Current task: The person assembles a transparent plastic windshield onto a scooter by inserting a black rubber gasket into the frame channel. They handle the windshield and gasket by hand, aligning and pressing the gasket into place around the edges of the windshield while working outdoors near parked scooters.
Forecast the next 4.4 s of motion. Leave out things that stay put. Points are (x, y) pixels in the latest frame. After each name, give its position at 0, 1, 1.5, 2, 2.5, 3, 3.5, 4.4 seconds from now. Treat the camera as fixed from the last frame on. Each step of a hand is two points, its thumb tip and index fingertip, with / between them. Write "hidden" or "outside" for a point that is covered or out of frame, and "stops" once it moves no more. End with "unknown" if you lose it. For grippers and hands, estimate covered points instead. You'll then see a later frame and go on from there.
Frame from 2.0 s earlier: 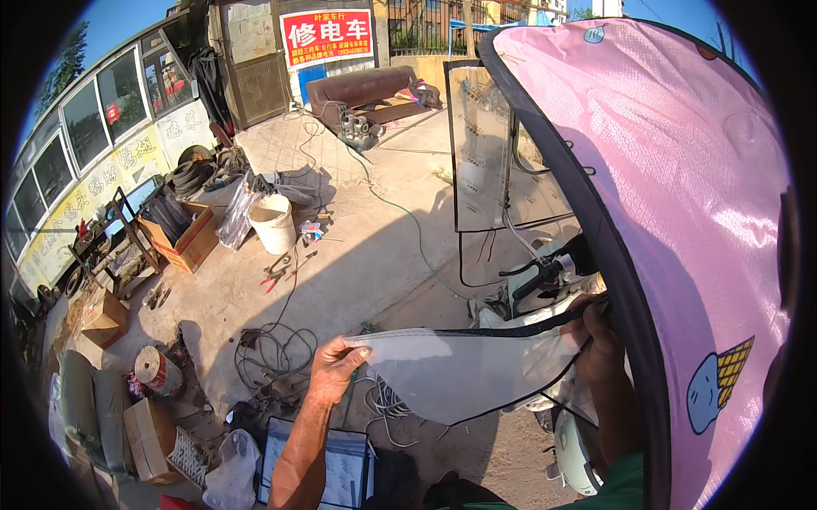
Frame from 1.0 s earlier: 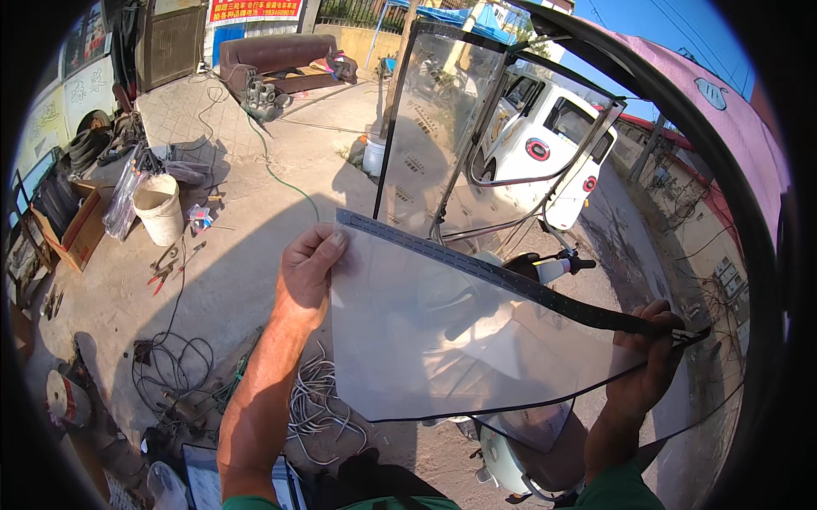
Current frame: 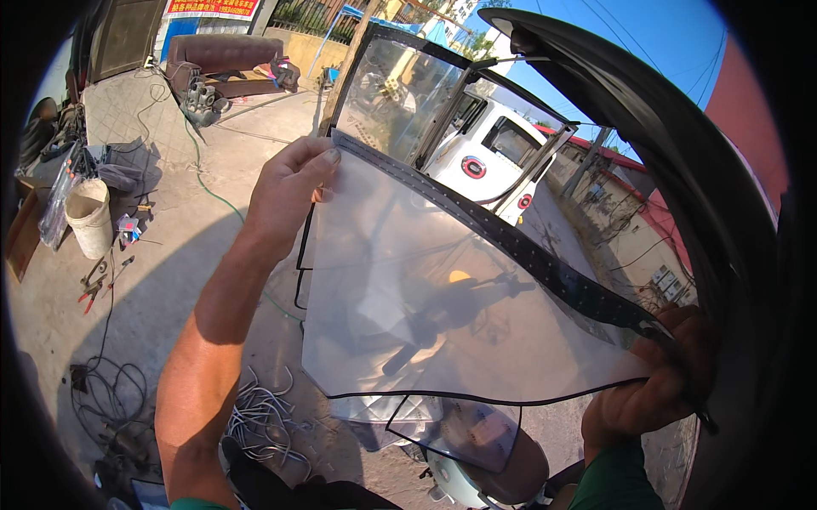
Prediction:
translucent plastic side panel with black trim: (449, 306) (410, 315) (330, 340) (334, 322) (394, 233) (482, 272) (458, 267) (517, 283)
pink fabric scooter canopy: (683, 159) (733, 196) (720, 200) (713, 160) (693, 125) stops
left hand: (331, 154)/(340, 157) (354, 264)/(359, 243) (286, 280)/(291, 262) (298, 253)/(306, 231) (392, 206)/(400, 182) (492, 354)/(495, 231) (419, 213)/(434, 220) (442, 87)/(466, 104)
right hand: (650, 340)/(648, 355) (728, 233)/(720, 163) (692, 187)/(704, 151) (678, 208)/(689, 161) (627, 259)/(627, 213) (560, 295)/(604, 225) (578, 281)/(624, 232) (653, 410)/(660, 381)

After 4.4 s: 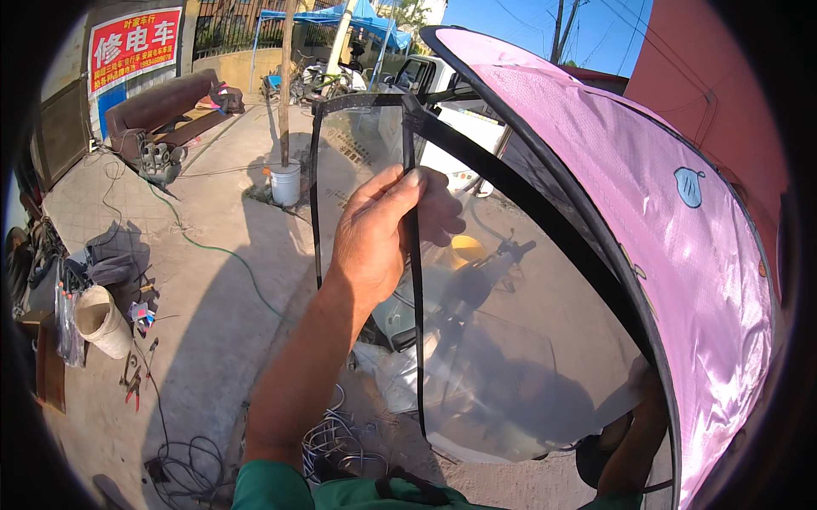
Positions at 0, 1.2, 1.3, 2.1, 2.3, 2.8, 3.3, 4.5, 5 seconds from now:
translucent plastic side panel with black trim: (517, 312) (557, 298) (557, 296) (445, 279) (421, 264) (399, 254) (392, 255) (382, 267) (367, 334)
left hand: (411, 175)/(437, 179) (458, 133)/(481, 138) (456, 135)/(479, 139) (356, 132)/(371, 133) (341, 129)/(352, 128) (298, 116)/(313, 114) (292, 113)/(299, 107) (275, 191)/(284, 183) (299, 332)/(286, 315)
right hand: (655, 366)/(659, 337) (712, 396)/(723, 368) (711, 394)/(722, 367) (612, 335)/(612, 315) (564, 333)/(567, 311) (529, 325)/(530, 302) (509, 316)/(510, 293) (519, 305)/(520, 292) (480, 274)/(476, 264)

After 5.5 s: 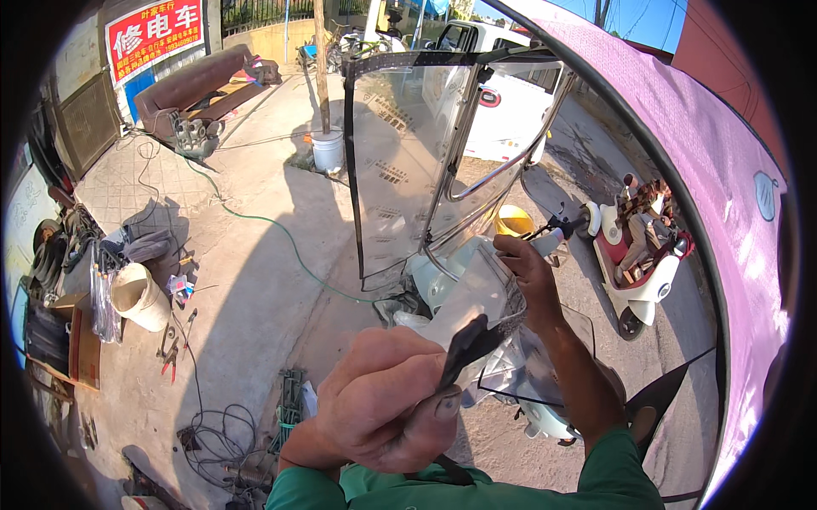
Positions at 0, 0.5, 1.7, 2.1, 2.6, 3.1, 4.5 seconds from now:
translucent plastic side panel with black trim: (475, 306) (451, 358) (422, 263) (438, 237) (463, 223) (456, 260) (531, 275)
clear scooter windshield with printed text: (415, 166) (415, 166) (415, 166) (415, 166) (415, 166) (415, 166) (468, 191)
left hand: (460, 391)/(445, 356) (551, 396)/(561, 377) (309, 183)/(318, 173) (333, 141)/(341, 131) (338, 152)/(340, 135) (379, 151)/(384, 140) (521, 135)/(531, 118)
right hand: (496, 276)/(496, 246) (498, 401)/(502, 357) (555, 336)/(564, 306) (551, 333)/(571, 305) (588, 324)/(612, 300) (607, 392)/(640, 367) (618, 443)/(646, 418)

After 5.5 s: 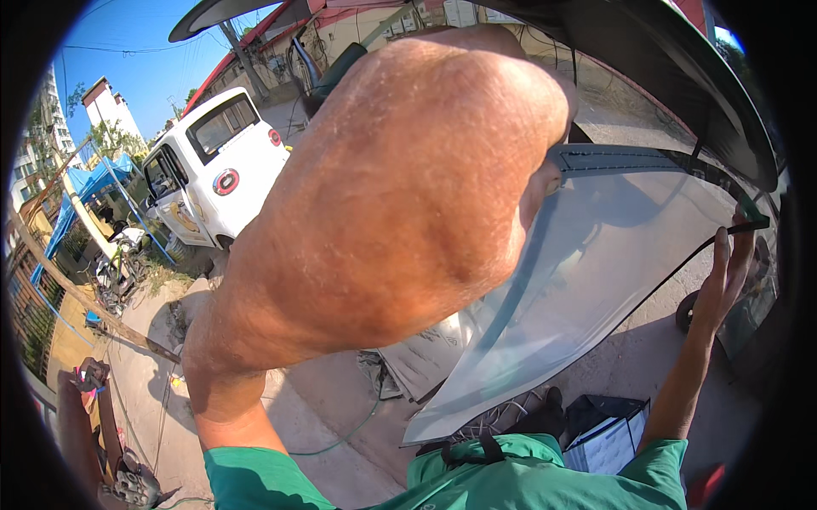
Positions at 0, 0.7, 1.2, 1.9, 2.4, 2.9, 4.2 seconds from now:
translucent plastic side panel with black trim: (587, 261) (616, 359) (535, 410) (549, 443) (527, 423) (533, 409) (581, 392)
clear scooter windshield with printed text: (453, 331) (280, 148) (256, 174) (362, 241) (359, 230) (371, 229) (444, 292)
left hand: (533, 172)/(549, 139) (531, 199)/(547, 164) (519, 233)/(554, 161) (479, 378)/(461, 337) (481, 352)/(470, 335) (478, 349)/(467, 332) (428, 419)/(429, 414)

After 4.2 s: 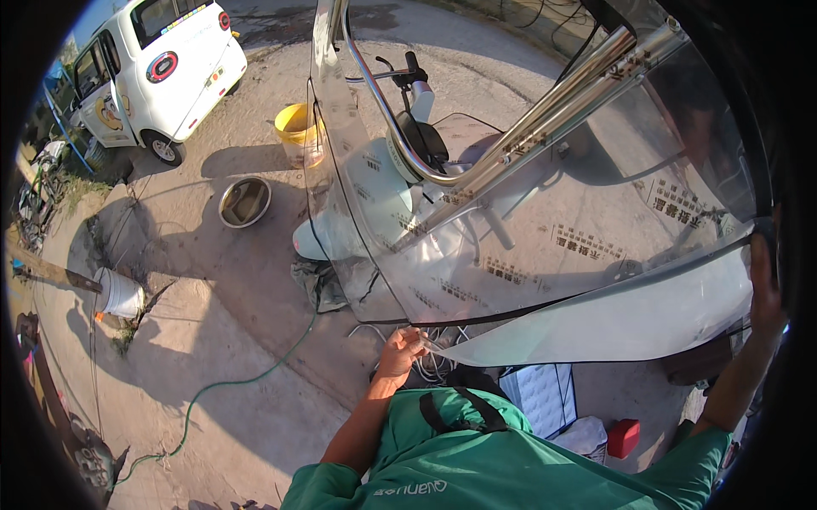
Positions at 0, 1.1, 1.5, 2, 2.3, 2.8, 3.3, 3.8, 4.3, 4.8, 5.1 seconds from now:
translucent plastic side panel with black trim: (638, 319) (615, 328) (625, 329) (626, 313) (628, 306) (617, 303) (728, 349) (738, 341) (734, 333) (727, 328) (729, 326)
clear scooter windshield with printed text: (517, 204) (507, 202) (522, 197) (504, 144) (505, 141) (438, 139) (631, 145) (687, 152) (682, 142) (688, 139) (685, 136)
left hand: (420, 342)/(419, 335) (411, 319)/(409, 320) (414, 316)/(413, 316) (409, 309)/(410, 310) (408, 312)/(408, 311) (402, 311)/(394, 305) (624, 332)/(619, 246) (684, 292)/(704, 231) (688, 277)/(710, 223) (693, 275)/(709, 217) (692, 273)/(707, 216)
right hand: (758, 244)/(776, 214) (757, 241)/(773, 213) (751, 243)/(766, 214) (744, 235)/(758, 212) (743, 232)/(755, 205) (755, 264)/(760, 234) (766, 250)/(760, 235) (768, 249)/(766, 229) (761, 268)/(753, 227) (743, 259)/(743, 221) (743, 263)/(743, 225)

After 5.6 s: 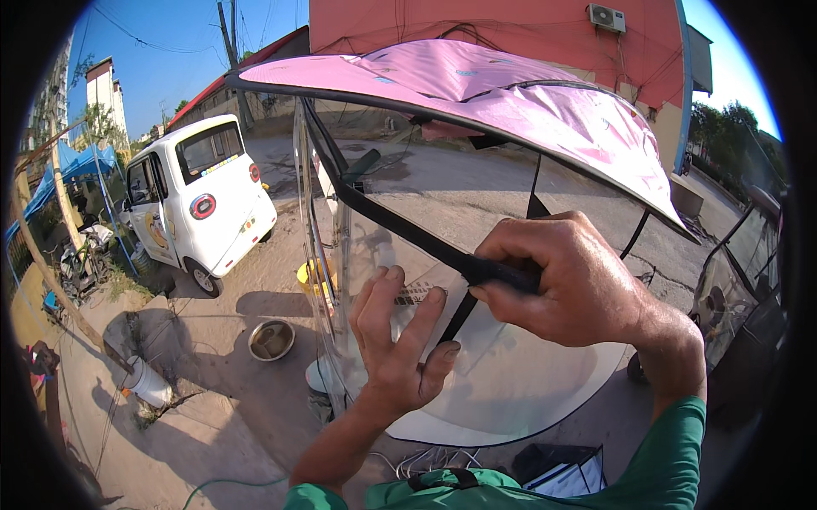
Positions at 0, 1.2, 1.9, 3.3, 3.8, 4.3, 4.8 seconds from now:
translucent plastic side panel with black trim: (523, 370) (532, 323) (541, 295) (540, 295) (544, 299) (547, 288) (548, 329)
clear scooter windshield with printed text: (370, 255) (409, 312) (413, 311) (417, 320) (416, 320) (418, 317) (403, 317)
pink fabric scooter canopy: (492, 96) (492, 96) (544, 112) (538, 115) (539, 122) (550, 122) (550, 122)
left hand: (457, 340)/(438, 291) (450, 265)/(455, 241) (445, 266)/(459, 243) (458, 254)/(463, 236) (464, 247)/(464, 231) (464, 247)/(465, 232) (447, 275)/(461, 236)
right hand: (493, 294)/(494, 274) (516, 267)/(517, 244) (592, 191)/(626, 136) (644, 188)/(612, 169) (646, 197)/(611, 176) (596, 249)/(582, 214) (583, 273)/(588, 270)

